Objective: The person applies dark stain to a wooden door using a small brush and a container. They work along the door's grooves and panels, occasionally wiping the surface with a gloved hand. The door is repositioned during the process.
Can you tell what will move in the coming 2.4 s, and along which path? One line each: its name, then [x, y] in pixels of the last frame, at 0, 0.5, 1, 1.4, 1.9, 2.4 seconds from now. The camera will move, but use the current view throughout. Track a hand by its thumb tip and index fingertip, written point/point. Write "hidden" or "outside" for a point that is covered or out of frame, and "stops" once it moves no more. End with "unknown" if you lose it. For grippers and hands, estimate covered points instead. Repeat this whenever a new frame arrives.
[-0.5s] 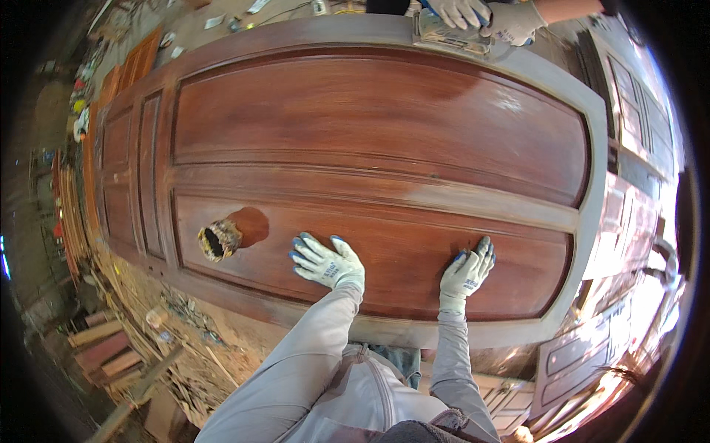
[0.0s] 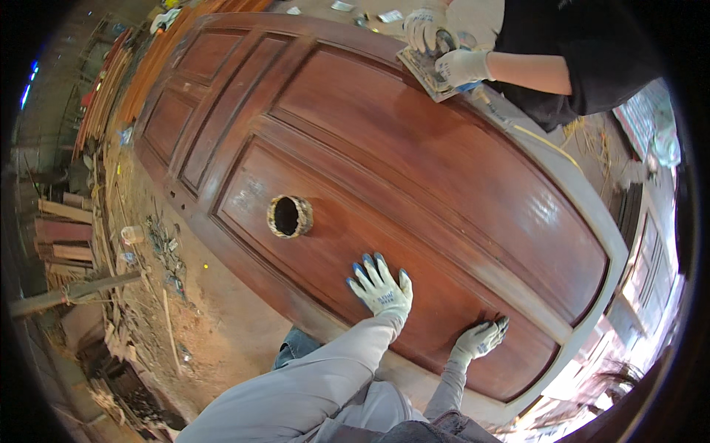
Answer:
small round stain container: [290, 216] [290, 216] [290, 216] [295, 211] [240, 315] [184, 311]
small dark brush: [498, 319] [497, 312] [501, 309] [507, 300] [464, 286] [220, 289]
left hand: [401, 272]/[376, 255] [422, 299]/[414, 271] [328, 247]/[286, 219] [335, 221]/[302, 192] [277, 325]/[256, 294] [214, 316]/[195, 298]
right hand: [489, 324]/[503, 318] [488, 314]/[500, 311] [494, 310]/[505, 308] [500, 303]/[506, 303] [457, 291]/[461, 287] [222, 294]/[223, 289]

